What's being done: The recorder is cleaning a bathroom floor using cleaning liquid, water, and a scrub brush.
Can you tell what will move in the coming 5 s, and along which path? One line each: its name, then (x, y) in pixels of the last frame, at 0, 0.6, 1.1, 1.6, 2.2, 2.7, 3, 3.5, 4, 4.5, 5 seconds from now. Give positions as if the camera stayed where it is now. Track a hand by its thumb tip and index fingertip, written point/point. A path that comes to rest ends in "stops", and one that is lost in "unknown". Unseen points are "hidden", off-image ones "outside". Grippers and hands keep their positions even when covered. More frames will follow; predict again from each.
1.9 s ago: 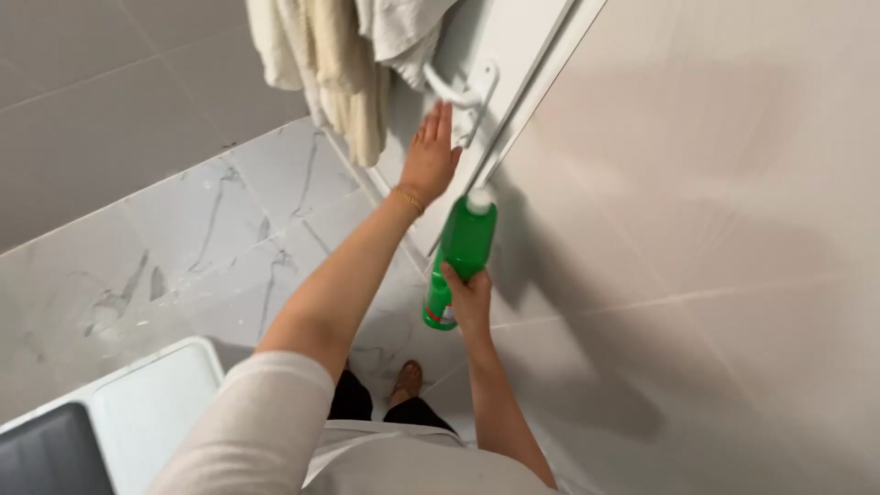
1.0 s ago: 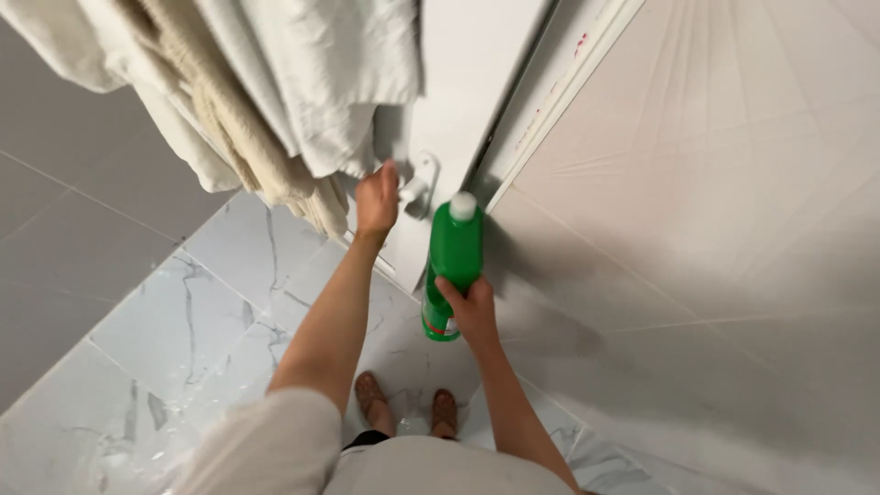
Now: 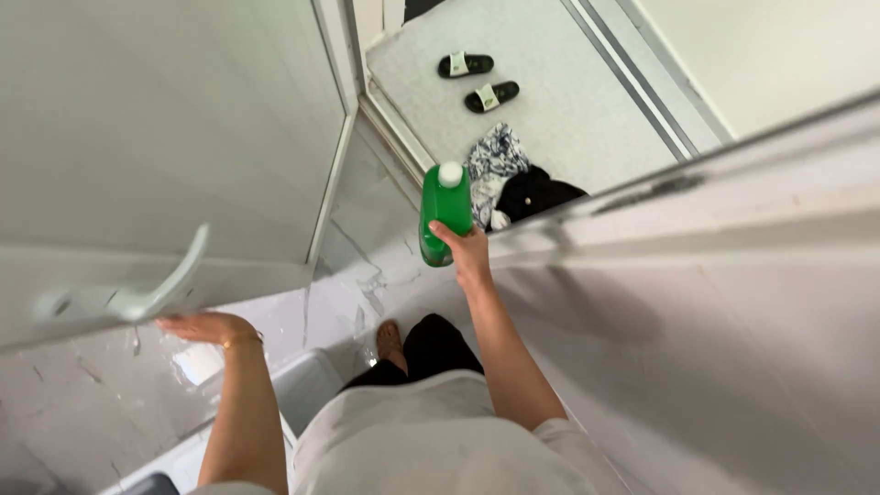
green cleaning liquid bottle: (445, 212) (476, 130) (475, 114) (479, 121) (468, 117) (468, 117) (468, 117) (468, 117) hidden hidden hidden
white bathroom door: (165, 158) (257, 143) stops
red and grey scrub brush with wooden handle: hidden hidden hidden hidden hidden outside outside outside outside (623, 436) outside
left hand: (159, 324)/(154, 316) (475, 110)/(469, 137) (471, 106)/(471, 119) (476, 117)/(470, 126) (484, 147)/(476, 156) (472, 236)/(466, 233) (447, 347)/(440, 342) outside outside outside outside
right hand: (434, 224)/(441, 214) (487, 122)/(477, 134) (475, 112)/(472, 114) (477, 119)/(472, 123) (503, 148)/(487, 156) (479, 247)/(471, 246) (448, 388)/(442, 378) outside outside outside outside

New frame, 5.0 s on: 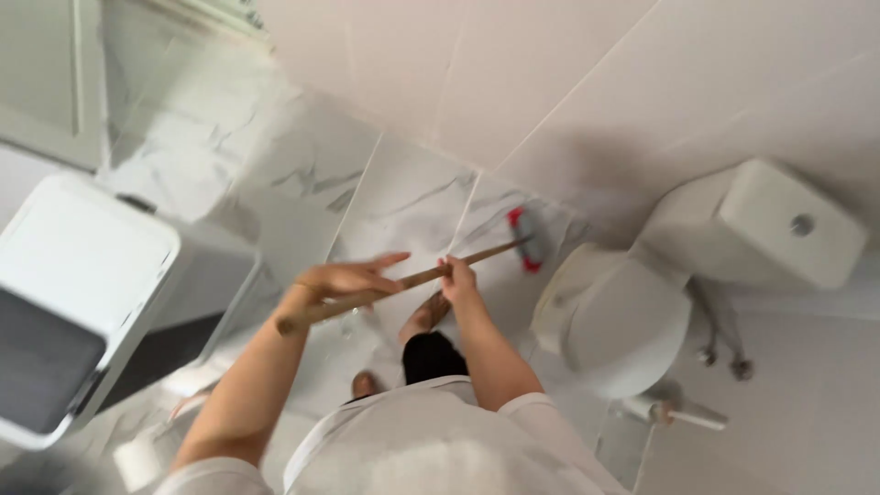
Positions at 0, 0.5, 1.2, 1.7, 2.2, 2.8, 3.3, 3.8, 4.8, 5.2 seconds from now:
red and grey scrub brush with wooden handle: (419, 278) (399, 341) (431, 324) (413, 292) (445, 272) (303, 176) (378, 219) (440, 258) (443, 326) (445, 365)
left hand: (397, 290)/(408, 273) (379, 384)/(379, 398) (434, 327)/(435, 347) (424, 295)/(419, 298) (441, 256)/(437, 258) (281, 156)/(284, 161) (383, 220)/(369, 219) (442, 253)/(436, 249) (436, 357)/(438, 363) (450, 380)/(449, 390)
right hand: (449, 255)/(449, 257) (374, 354)/(375, 355) (422, 380)/(414, 403) (418, 324)/(422, 343) (495, 312)/(509, 337) (273, 156)/(268, 173) (364, 217)/(365, 225) (437, 283)/(442, 296) (428, 364)/(420, 381) (436, 399)/(431, 417)

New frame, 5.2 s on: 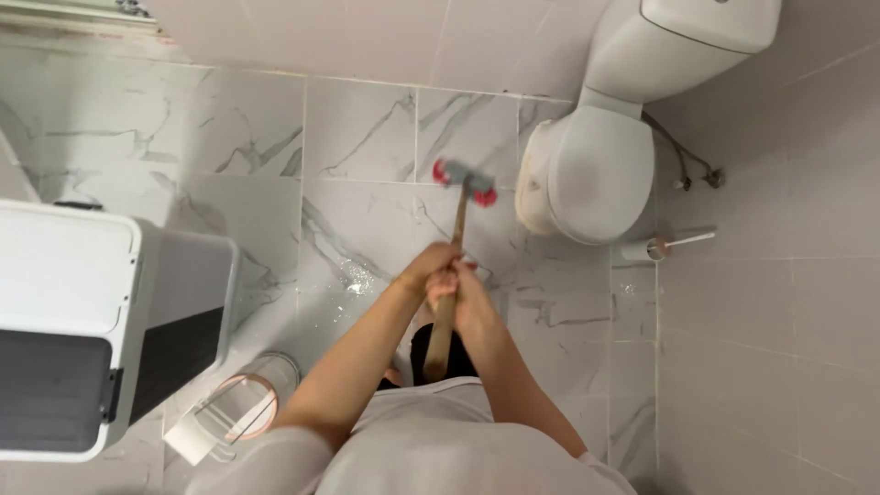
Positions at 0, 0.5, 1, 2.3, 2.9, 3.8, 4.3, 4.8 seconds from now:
red and grey scrub brush with wooden handle: (454, 258) (483, 224) (530, 182) (441, 238) (401, 225) (225, 120) (186, 118) (242, 198)
left hand: (461, 248)/(463, 259) (494, 195)/(495, 206) (541, 171)/(540, 183) (438, 246)/(437, 232) (448, 266)/(442, 259) (323, 145)/(326, 150) (231, 132)/(229, 133) (273, 206)/(239, 200)
right hand: (453, 257)/(453, 268) (488, 203)/(491, 211) (533, 175)/(538, 186) (429, 260)/(419, 284) (452, 268)/(465, 282) (249, 130)/(267, 142) (172, 114)/(181, 125) (263, 222)/(272, 237)

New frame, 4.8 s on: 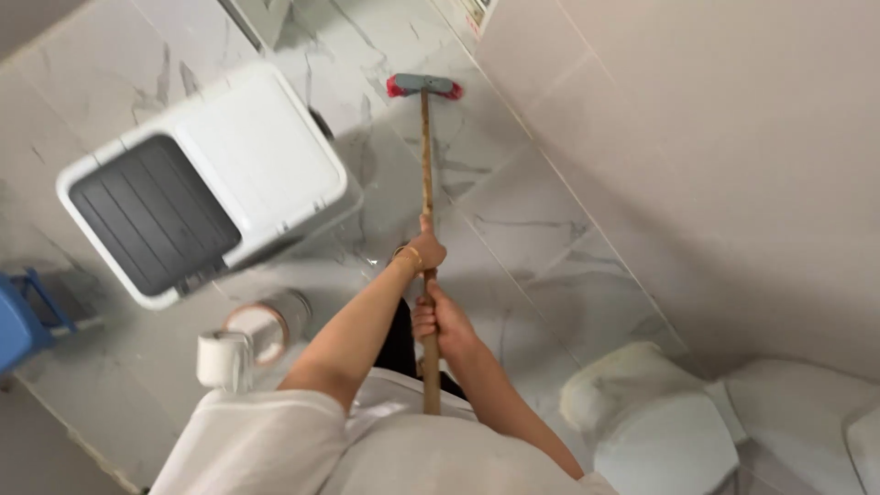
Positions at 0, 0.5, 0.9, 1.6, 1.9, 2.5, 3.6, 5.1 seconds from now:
red and grey scrub brush with wooden handle: (428, 237) (417, 371) (385, 282) (389, 451) (399, 492) (492, 355) outside outside
left hand: (437, 253)/(417, 219) (428, 364)/(414, 329) (404, 278)/(394, 254) (399, 441)/(387, 392) (415, 476)/(415, 427) (480, 366)/(493, 329) outside/(476, 460) outside
right hand: (430, 281)/(426, 303) (417, 413)/(416, 449) (391, 309)/(389, 330) outside outside (480, 382)/(470, 396) outside outside

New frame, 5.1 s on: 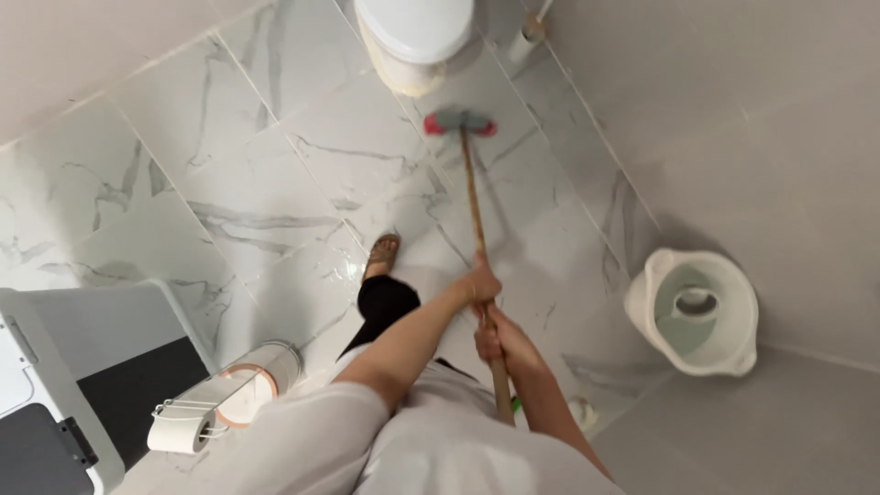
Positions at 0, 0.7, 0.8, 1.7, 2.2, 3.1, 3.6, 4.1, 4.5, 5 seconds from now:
red and grey scrub brush with wooden handle: (483, 261) (499, 81) (500, 64) outside outside (571, 79) (592, 144) (632, 184) (591, 145) (538, 78)
left hand: (491, 284)/(466, 251) (500, 103)/(480, 82) (503, 84)/(482, 64) outside outside (565, 127)/(562, 117) (590, 182)/(569, 166) (635, 213)/(604, 190) (591, 162)/(570, 136) (531, 113)/(514, 81)
right hand: (490, 306)/(485, 327) (508, 85)/(509, 102) (509, 68)/(511, 83) outside outside (598, 101)/(602, 111) (626, 166)/(628, 181) (661, 222)/(666, 239) (607, 159)/(614, 179) (561, 89)/(560, 110)

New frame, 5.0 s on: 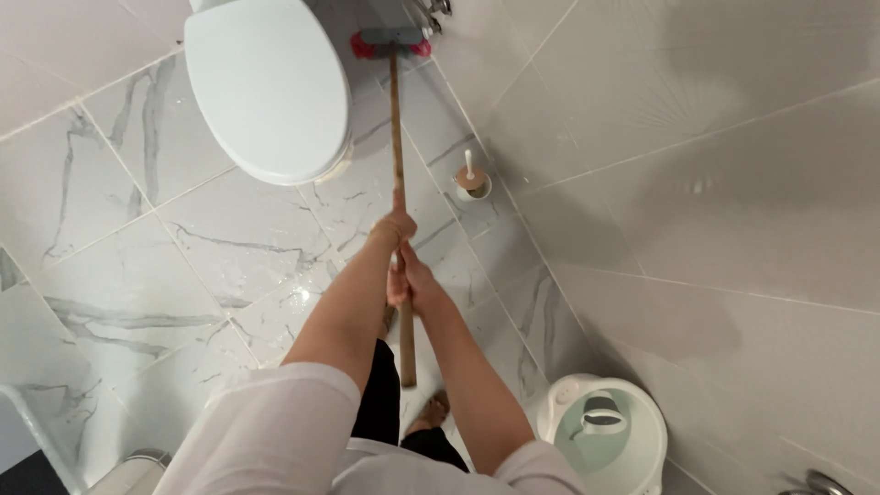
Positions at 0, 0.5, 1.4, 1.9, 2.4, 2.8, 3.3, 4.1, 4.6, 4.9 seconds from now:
red and grey scrub brush with wooden handle: (400, 206) (470, 366) (295, 353) (522, 361) (442, 401) (440, 407) (550, 417) (186, 445) outside (202, 479)
left hand: (407, 229)/(391, 189) (478, 433)/(486, 419) (333, 344)/(300, 346) (528, 356)/(523, 354) (450, 371)/(448, 366) (443, 373)/(431, 364) (535, 363)/(518, 346) (202, 408)/(192, 402) (124, 481)/(125, 466) (224, 452)/(213, 438)
right hand: (408, 241)/(401, 272) (515, 456)/outside (355, 386)/(369, 408) (600, 429)/(601, 435) (504, 451)/(514, 464) (529, 447)/(530, 456) outside (194, 469)/(195, 488) (127, 489)/outside (242, 483)/(255, 494)

